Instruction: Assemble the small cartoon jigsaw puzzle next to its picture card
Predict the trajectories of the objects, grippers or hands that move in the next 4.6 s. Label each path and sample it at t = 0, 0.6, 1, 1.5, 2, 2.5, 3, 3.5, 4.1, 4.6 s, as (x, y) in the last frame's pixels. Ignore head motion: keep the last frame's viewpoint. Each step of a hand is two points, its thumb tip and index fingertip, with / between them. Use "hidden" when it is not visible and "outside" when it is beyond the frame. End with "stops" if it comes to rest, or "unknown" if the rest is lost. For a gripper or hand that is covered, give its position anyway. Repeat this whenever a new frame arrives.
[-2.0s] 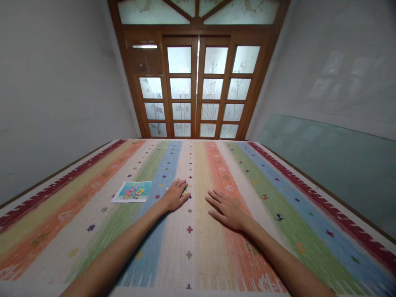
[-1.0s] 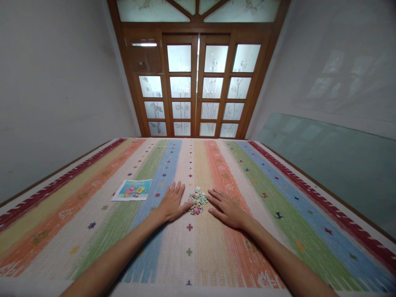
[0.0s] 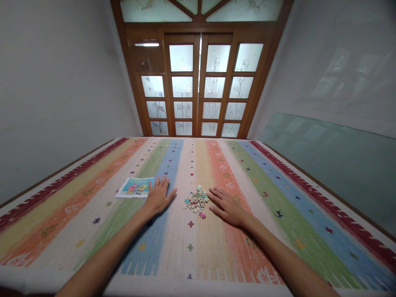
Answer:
left hand: (174, 190)/(170, 180) (178, 191)/(172, 184) (189, 200)/(187, 184) (202, 213)/(202, 188) (203, 206)/(206, 193) (195, 208)/(198, 192) (195, 212)/(196, 204) (195, 213)/(194, 199) (187, 201)/(190, 194) (191, 204)/(194, 202)
right hand: (209, 209)/(205, 195) (210, 208)/(205, 195) (211, 204)/(207, 191) (198, 221)/(197, 188) (209, 203)/(202, 196) (208, 208)/(203, 193) (207, 212)/(199, 205) (205, 214)/(196, 203) (208, 211)/(199, 205) (210, 208)/(202, 203)

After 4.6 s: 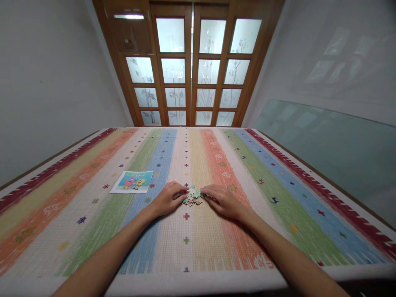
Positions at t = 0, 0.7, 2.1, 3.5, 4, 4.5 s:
left hand: (186, 196)/(190, 193) (178, 197)/(187, 194) (185, 206)/(188, 198) (191, 199)/(193, 197) (191, 198)/(193, 199) (174, 196)/(184, 196)
right hand: (206, 198)/(198, 194) (203, 205)/(196, 200) (203, 202)/(198, 191) (197, 204)/(194, 198) (196, 206)/(196, 204) (197, 209)/(192, 206)

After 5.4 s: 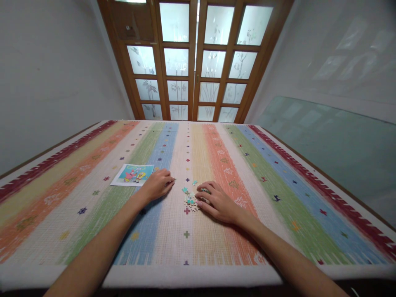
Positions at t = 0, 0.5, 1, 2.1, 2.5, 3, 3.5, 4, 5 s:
teal jigsaw piece: (185, 190) (185, 190) (186, 186) (178, 170) stops
dark patterned jigsaw piece: (173, 179) (172, 170) stops
left hand: (173, 183)/(171, 187) (174, 190)/(180, 193) (177, 192)/(181, 195) (185, 194)/(193, 191) (176, 189)/(181, 189) (168, 178)/(172, 180) (194, 195)/(201, 191) (193, 191)/(198, 188) (178, 174)/(179, 178)
right hand: (198, 203)/(195, 201) (198, 203)/(195, 200) (198, 205)/(193, 200) (199, 203)/(194, 193) (200, 202)/(196, 197) (206, 192)/(204, 190) (202, 197)/(198, 192) (202, 195)/(199, 189) (200, 198)/(193, 192)

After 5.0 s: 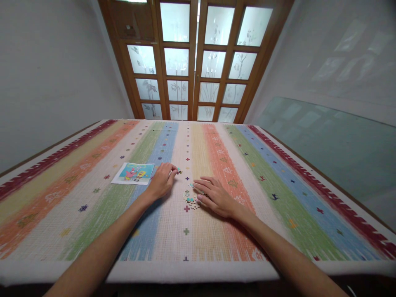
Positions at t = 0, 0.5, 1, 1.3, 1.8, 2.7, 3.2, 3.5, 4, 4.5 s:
left hand: (178, 173)/(179, 177) (161, 168)/(161, 170) (167, 170)/(168, 171) (182, 197)/(183, 198) (185, 194)/(185, 196) (177, 182)/(175, 186) (175, 178)/(176, 177) (176, 176)/(177, 179) (183, 184)/(183, 189) (194, 204)/(195, 203)
right hand: (200, 197)/(193, 191) (195, 203)/(189, 192) (197, 203)/(191, 197) (197, 209)/(192, 204) (199, 203)/(193, 201) (194, 211)/(189, 200) (198, 205)/(192, 198) (199, 201)/(194, 197) (201, 202)/(196, 203) (203, 199)/(199, 200)

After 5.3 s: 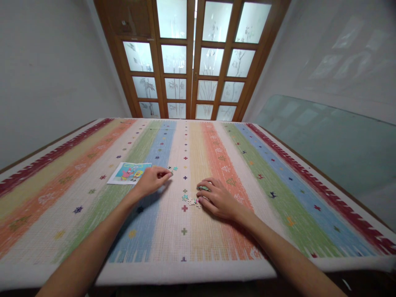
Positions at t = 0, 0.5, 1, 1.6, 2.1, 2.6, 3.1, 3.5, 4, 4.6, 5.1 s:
pile of small jigsaw pieces: (194, 200) (194, 200) (194, 200) (194, 200) (194, 198) (196, 197) (197, 197) stops
left hand: (170, 175)/(171, 178) (160, 175)/(161, 175) (166, 179)/(166, 177) (190, 203)/(190, 208) (190, 196)/(189, 199) (192, 204)/(191, 206) (167, 177)/(165, 182) (165, 178)/(161, 179) (167, 178)/(162, 180) (187, 195)/(186, 194) (194, 202)/(194, 200)
right hand: (200, 199)/(197, 200) (200, 199)/(197, 200) (200, 199)/(196, 199) (198, 203)/(196, 204) (194, 206)/(192, 205) (197, 201)/(194, 203) (200, 195)/(198, 196) (205, 193)/(201, 194) (205, 205)/(204, 206) (203, 203)/(203, 206) (204, 197)/(203, 199)

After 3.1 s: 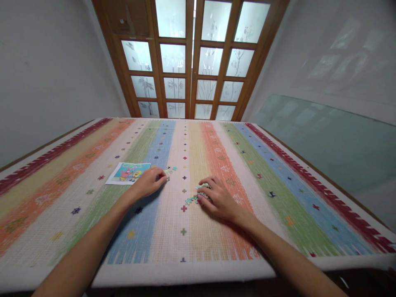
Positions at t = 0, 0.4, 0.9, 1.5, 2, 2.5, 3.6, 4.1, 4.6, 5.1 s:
pink jigsaw piece: hidden hidden (200, 202) (201, 202) (200, 201) (202, 206) (204, 210) stops
left hand: (166, 177)/(164, 182) (164, 178)/(160, 179) (166, 179)/(161, 180) (186, 195)/(185, 194) (193, 202)/(194, 200) (189, 194)/(185, 197) (198, 203)/(196, 207) (171, 177)/(170, 180) (173, 181)/(174, 181) (184, 190)/(188, 188)
right hand: (199, 195)/(197, 196) (204, 194)/(201, 194) (204, 205)/(203, 206) (202, 203)/(202, 206) (203, 197)/(202, 200) (202, 207)/(203, 208) (201, 200)/(202, 201) (210, 187)/(204, 190) (214, 185)/(208, 189) (207, 201)/(205, 200)

